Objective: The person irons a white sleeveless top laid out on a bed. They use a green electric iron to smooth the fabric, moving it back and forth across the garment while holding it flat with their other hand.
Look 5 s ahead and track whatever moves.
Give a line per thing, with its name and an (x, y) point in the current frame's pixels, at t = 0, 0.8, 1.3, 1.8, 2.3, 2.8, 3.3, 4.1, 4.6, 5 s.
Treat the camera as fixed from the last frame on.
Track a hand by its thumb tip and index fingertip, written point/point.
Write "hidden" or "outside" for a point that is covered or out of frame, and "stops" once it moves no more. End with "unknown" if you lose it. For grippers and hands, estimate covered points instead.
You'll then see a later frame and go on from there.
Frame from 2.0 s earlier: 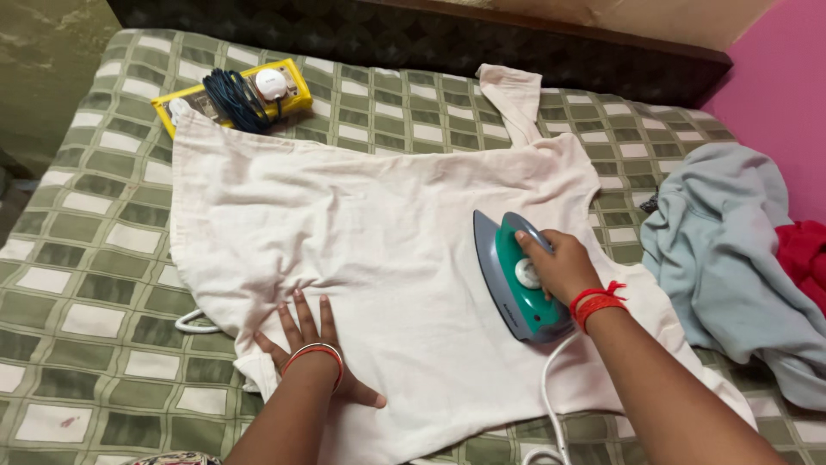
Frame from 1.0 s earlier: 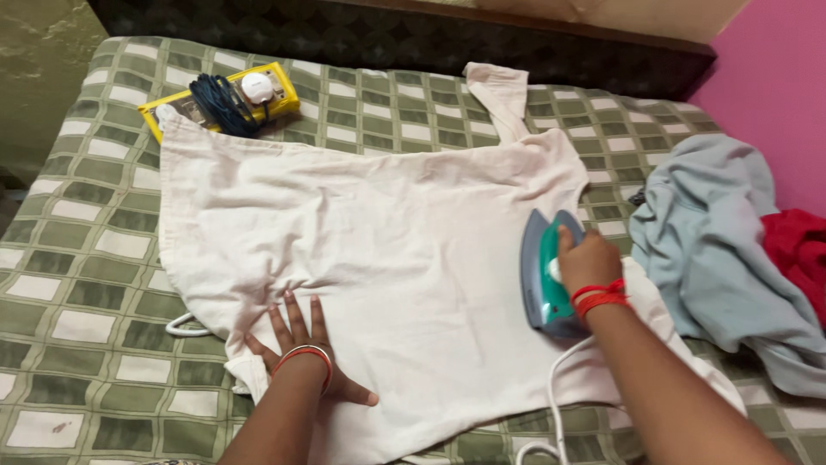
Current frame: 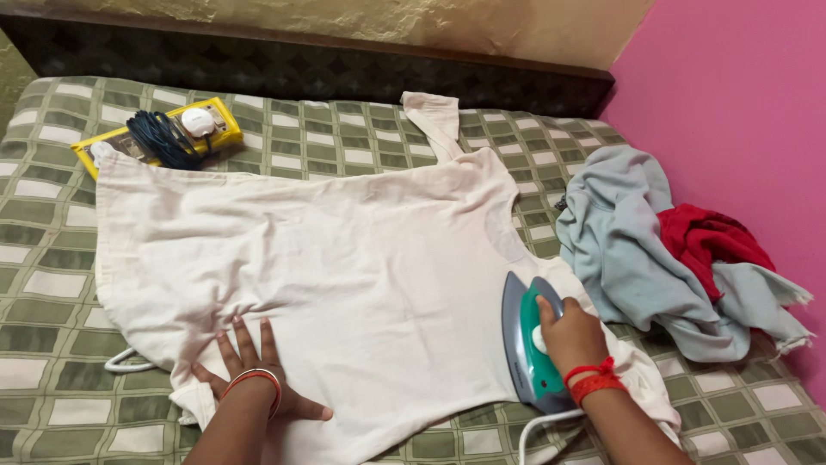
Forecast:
green and grey electric iron: (536, 341) (544, 315) (550, 349) (545, 312) (529, 333) (475, 347) (430, 293) (419, 328) (417, 282) (408, 297)
right hand: (542, 300)/(560, 314) (554, 271)/(570, 291) (569, 306)/(585, 326) (545, 280)/(555, 293) (524, 293)/(535, 318) (469, 311)/(481, 333) (422, 248)/(436, 276) (413, 277)/(424, 307) (418, 229)/(424, 257) (415, 239)/(419, 267)

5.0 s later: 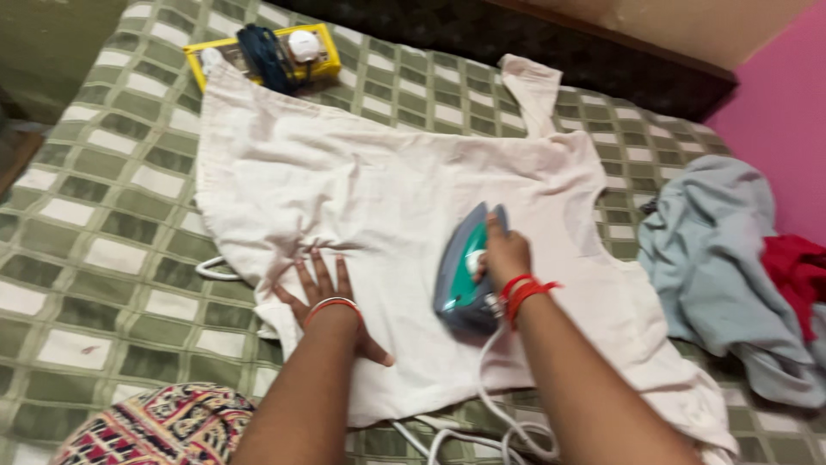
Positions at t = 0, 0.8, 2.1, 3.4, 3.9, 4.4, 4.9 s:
green and grey electric iron: (471, 269) (449, 297) (486, 246) (503, 265) (437, 305) (428, 230) (454, 291)
left hand: (390, 368)/(337, 254) (391, 372)/(331, 257) (510, 249)/(491, 218) (535, 233)/(518, 234) (448, 269)/(430, 280) (439, 186)/(427, 199) (485, 260)/(468, 260)
right hand: (491, 212)/(486, 241) (529, 314)/(561, 286) (527, 309)/(554, 283) (526, 309)/(554, 284) stops

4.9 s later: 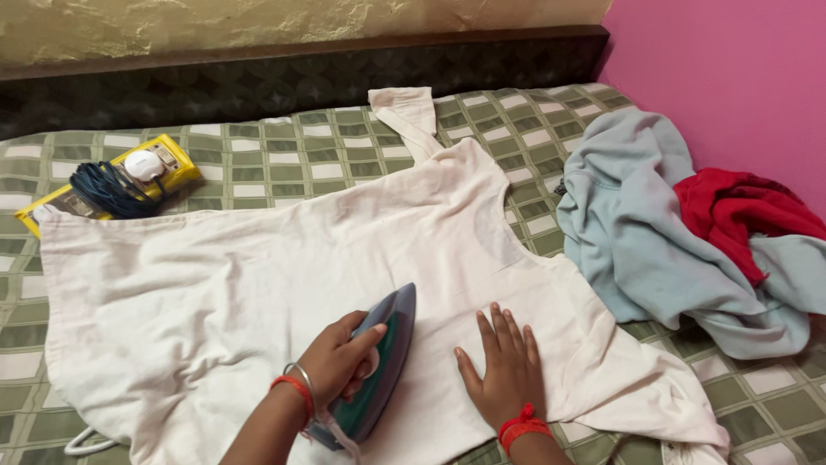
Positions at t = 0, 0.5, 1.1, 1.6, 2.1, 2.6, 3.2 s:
green and grey electric iron: (374, 366) (405, 320) (401, 353) (402, 363) (530, 373) (617, 338) (601, 335)
white top: (336, 307) (336, 307) (336, 307) (336, 307) (336, 307) (342, 316) (342, 339)
left hand: (382, 327)/(380, 324) (415, 280)/(408, 278) (420, 309)/(401, 305) (369, 450)/(364, 418) outside/(417, 408) (526, 397)/(524, 365) (471, 416)/(469, 396)
right hand: (460, 352)/(483, 310) (459, 352)/(481, 311) (462, 350)/(480, 308) (397, 365)/(414, 339) (556, 385)/(540, 356) (639, 321)/(629, 310) (645, 330)/(617, 313)

